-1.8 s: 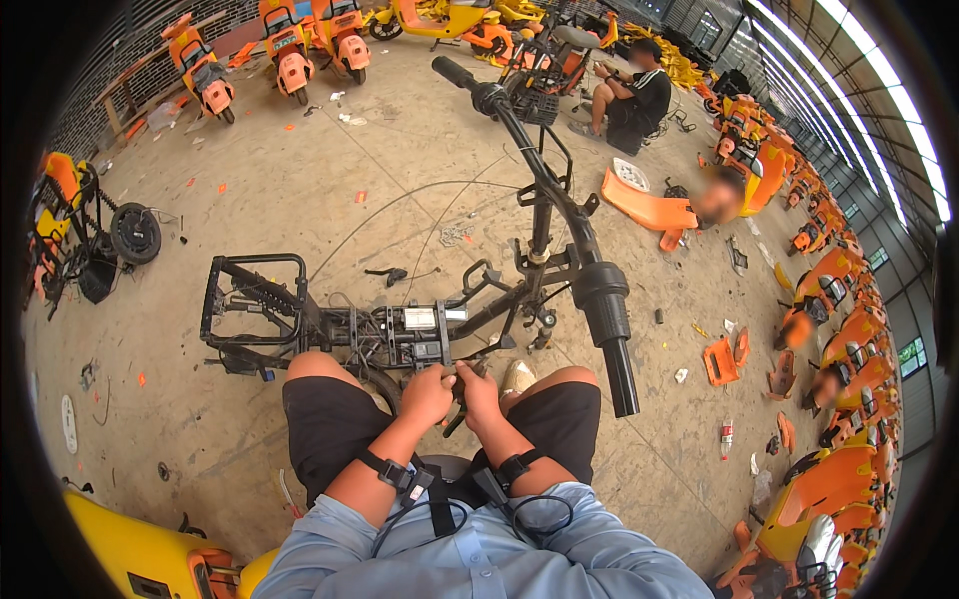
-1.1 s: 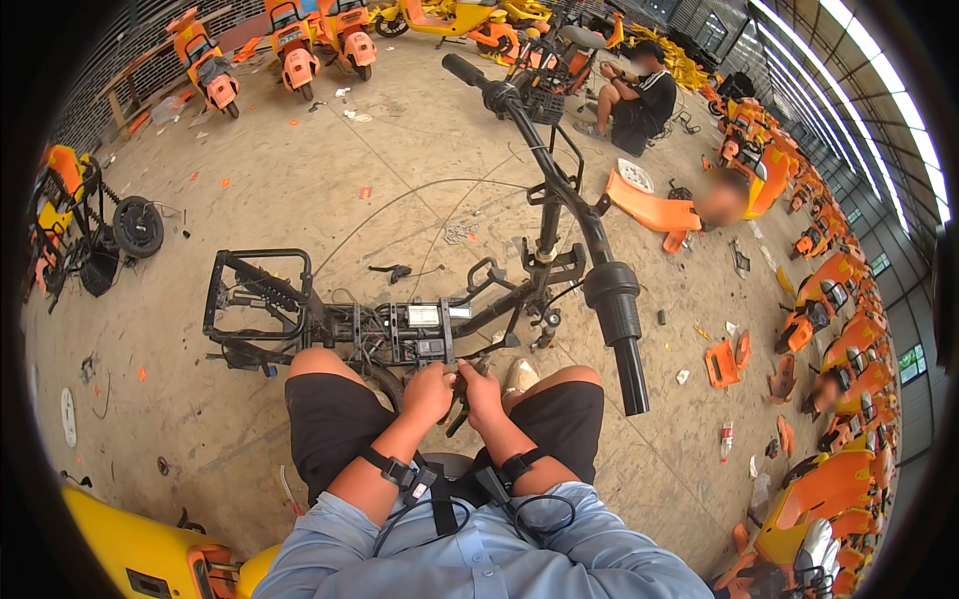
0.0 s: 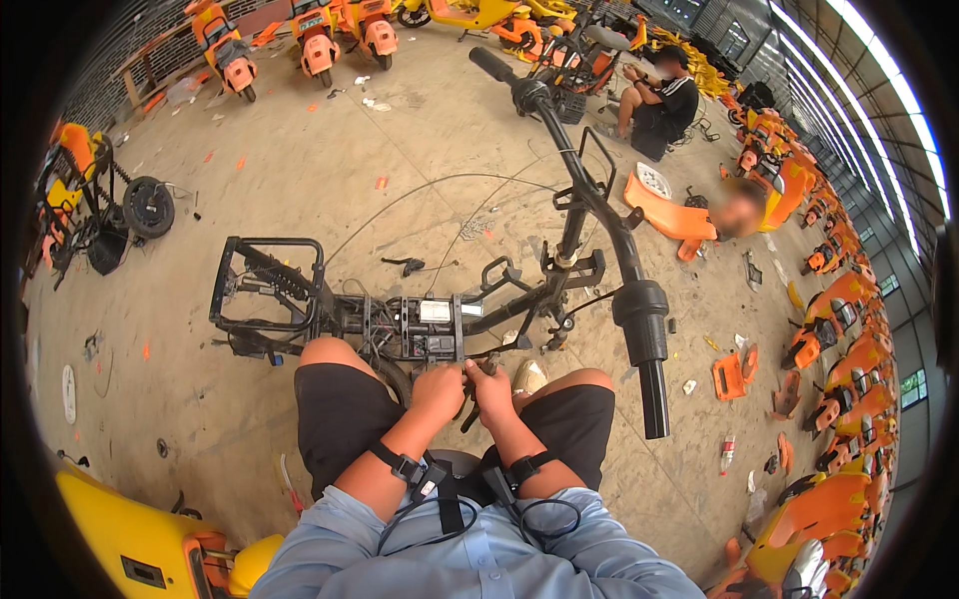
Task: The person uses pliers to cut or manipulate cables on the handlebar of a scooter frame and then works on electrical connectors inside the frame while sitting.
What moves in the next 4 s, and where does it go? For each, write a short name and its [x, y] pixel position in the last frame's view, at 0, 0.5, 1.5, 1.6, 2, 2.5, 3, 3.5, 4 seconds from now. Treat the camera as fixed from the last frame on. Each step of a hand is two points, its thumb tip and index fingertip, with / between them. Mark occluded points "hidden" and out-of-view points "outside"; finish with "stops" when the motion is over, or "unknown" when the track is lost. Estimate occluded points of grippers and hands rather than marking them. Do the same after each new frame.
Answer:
green and yellow pliers: [478, 394] [474, 393] [481, 386] [485, 382] [482, 383] [468, 391] [473, 389] [472, 390] [484, 368]
short black cable piece with connector: hidden hidden hidden hidden [458, 366] [453, 361] [459, 360] [458, 359] [419, 333]
left hand: [464, 378]/[455, 381] [457, 384]/[453, 379] [464, 387]/[461, 395] [467, 381]/[466, 389] [456, 364]/[460, 372] [451, 355]/[458, 355] [458, 353]/[467, 356] [457, 352]/[462, 358] [428, 337]/[434, 342]
right hand: [471, 360]/[466, 363] [467, 363]/[463, 366] [464, 376]/[465, 365] [470, 370]/[471, 359] [469, 363]/[475, 362] [457, 367]/[459, 369] [466, 367]/[464, 370] [464, 365]/[462, 368] [512, 347]/[500, 334]

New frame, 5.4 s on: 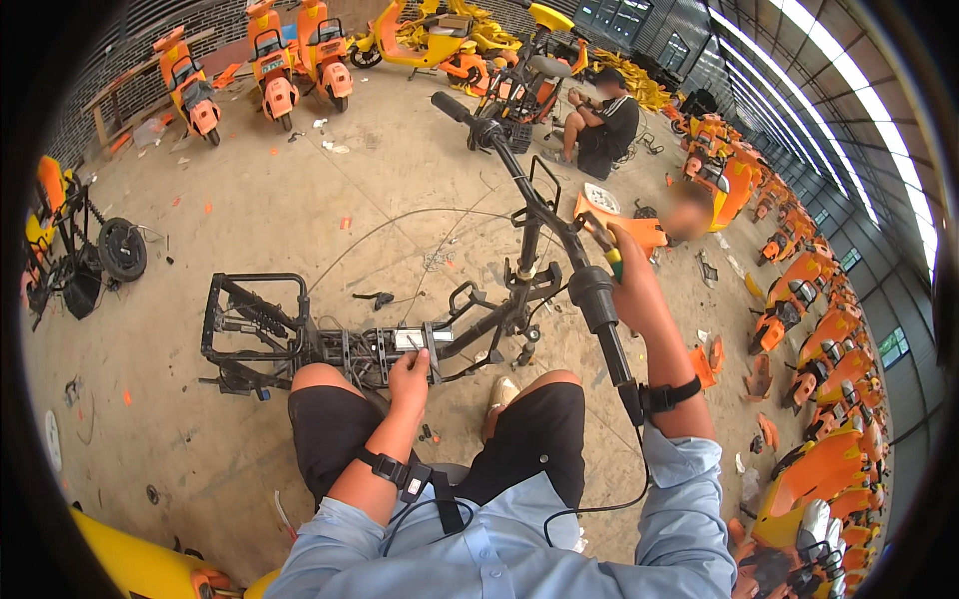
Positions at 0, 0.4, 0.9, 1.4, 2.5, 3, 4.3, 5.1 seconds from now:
green and yellow pliers: [605, 246] [601, 232] [603, 231] [603, 224] [602, 240] [607, 236] [506, 370] [501, 312]
short black cable piece with connector: [415, 347] [407, 349] [423, 351] [431, 356] [442, 368] stops
left hand: [424, 349]/[427, 360] [417, 350]/[420, 356] [430, 349]/[432, 355] [441, 353]/[440, 357] [458, 366]/[448, 368] [454, 368]/[445, 370] [456, 374]/[448, 378] [454, 367]/[444, 367]
right hand: [621, 278]/[615, 226] [621, 265]/[610, 214] [629, 270]/[623, 236] [634, 252]/[637, 236] [637, 272]/[610, 236] [631, 255]/[606, 223] [504, 376]/[495, 365] [501, 316]/[489, 312]

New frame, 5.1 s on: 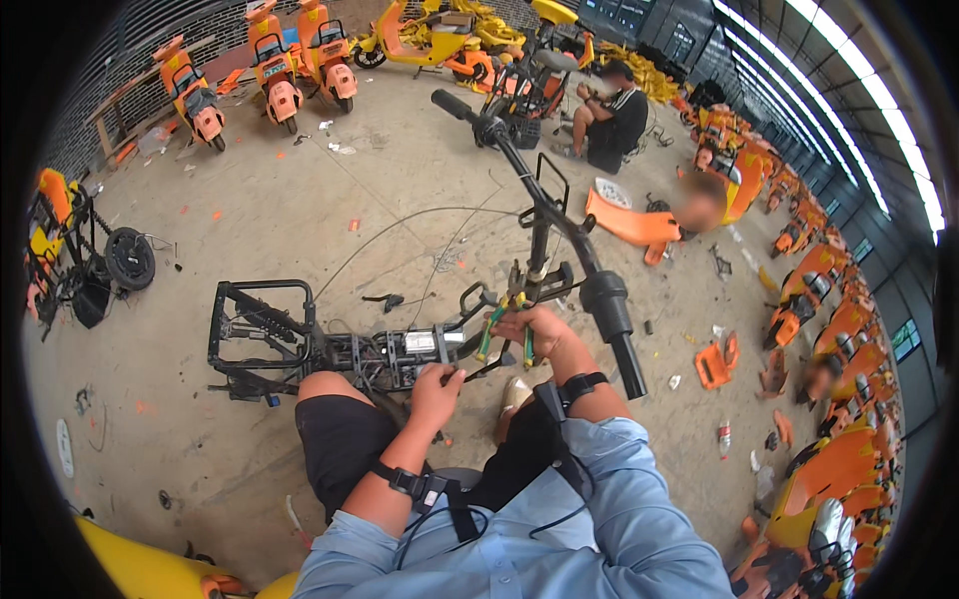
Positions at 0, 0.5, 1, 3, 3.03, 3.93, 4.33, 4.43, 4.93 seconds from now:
green and yellow pliers: [509, 314] [524, 308] [520, 302] [495, 385] [494, 379] [469, 400] stops
left hand: [462, 372]/[452, 373] [464, 381]/[453, 383] [462, 368]/[452, 369] [466, 382]/[457, 384] [464, 382]/[454, 384] [435, 364]/[438, 370] [446, 363]/[454, 366] stops
right hand: [510, 319]/[497, 314] [548, 317]/[522, 302] [530, 310]/[505, 289] [482, 371]/[480, 377] [482, 366]/[480, 373] [450, 383]/[447, 388] [459, 379]/[457, 386] stops

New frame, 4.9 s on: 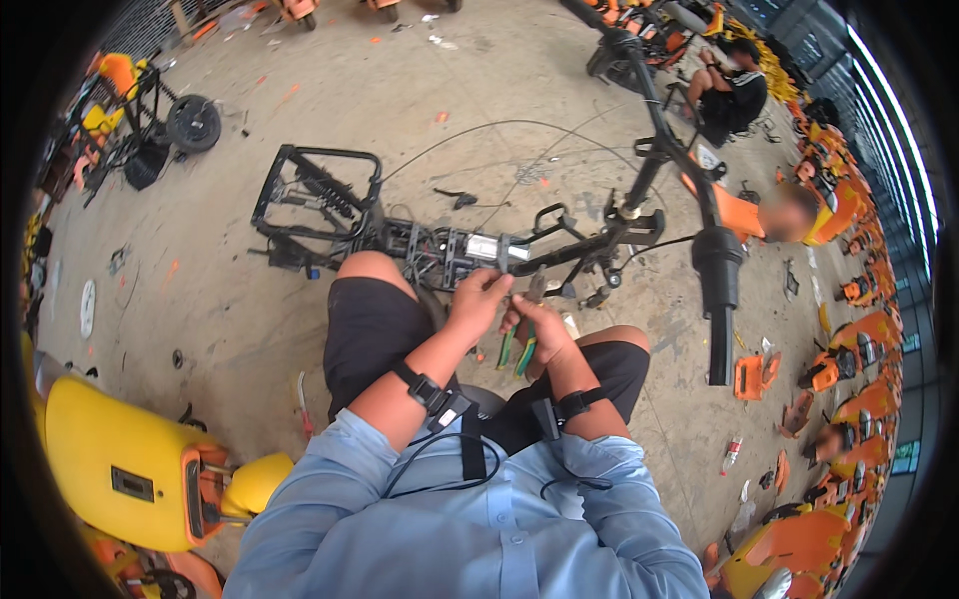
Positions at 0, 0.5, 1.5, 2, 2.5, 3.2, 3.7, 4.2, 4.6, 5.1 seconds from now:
green and yellow pliers: [524, 320] [522, 315] [527, 317] [527, 314] [526, 315] [545, 308] [552, 307] [553, 300] [546, 310] [547, 324]
short black cable piece with connector: [501, 283] [498, 284] [500, 288] [498, 288] [501, 288] [513, 304] [525, 308] [522, 300] [543, 278] hidden
left hand: [507, 277]/[507, 284] [510, 279]/[508, 285] [513, 282]/[507, 289] [498, 275]/[505, 281] [511, 282]/[514, 289] [520, 307]/[511, 305] [529, 315]/[518, 314] [528, 302]/[526, 304] [510, 293]/[515, 299] [535, 356]/[517, 321]
right hand: [518, 296]/[512, 307] [513, 296]/[508, 303] [517, 298]/[514, 301] [514, 300]/[511, 301] [516, 296]/[509, 300] [545, 284]/[541, 282] [545, 284]/[541, 287] [541, 284]/[540, 283] [551, 281]/[545, 286] [593, 281]/[584, 279]

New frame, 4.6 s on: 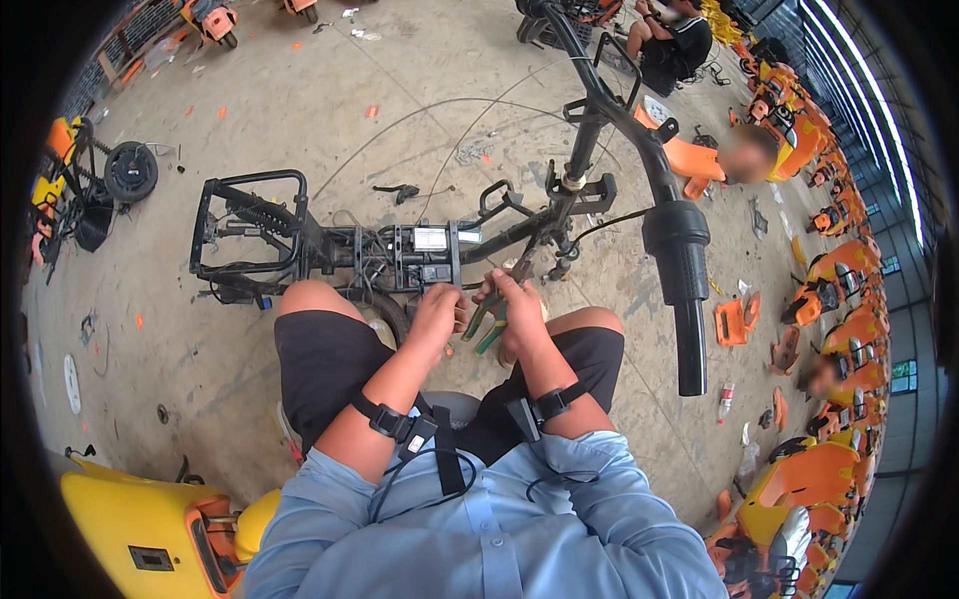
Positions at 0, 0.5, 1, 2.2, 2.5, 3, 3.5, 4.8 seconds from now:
green and yellow pliers: [499, 302] [503, 316] [471, 305] [547, 269] [553, 289] [550, 291] [564, 277] [544, 270]
left hand: [458, 291]/[465, 296] [496, 353]/[472, 318] [479, 325]/[449, 344] [454, 280]/[459, 286] [431, 315]/[435, 324] [409, 298]/[397, 301] [464, 253]/[462, 249] [456, 278]/[468, 269]
right hand: [499, 271]/[493, 277] [546, 262]/[536, 261] [551, 257]/[542, 256] [551, 255]/[534, 252] [561, 273]/[548, 274] [554, 274]/[542, 275] [564, 275]/[560, 258] [535, 342]/[529, 275]

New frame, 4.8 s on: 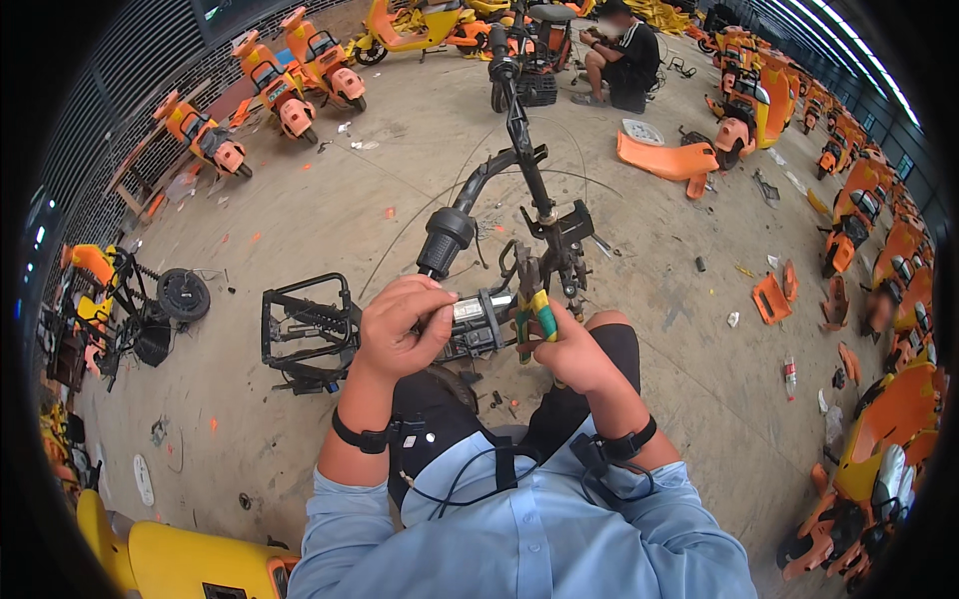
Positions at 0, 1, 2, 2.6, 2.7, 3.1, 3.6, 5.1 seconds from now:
green and yellow pliers: [530, 295] [484, 289] [446, 265] [434, 278] [436, 278] [437, 285] [441, 278] [449, 273]
left hand: [444, 306]/[448, 297] [410, 252]/[384, 254] [396, 258]/[370, 254] [391, 268]/[367, 258] [390, 268]/[366, 259] [387, 269]/[363, 260] [386, 266]/[361, 258] [405, 252]/[383, 240]
right hand: [539, 353]/[521, 303] [493, 333]/[477, 297] [448, 307]/[436, 262] [436, 303]/[447, 258] [442, 299]/[450, 258] [445, 306]/[446, 264] [458, 320]/[424, 259] [456, 315]/[433, 280]

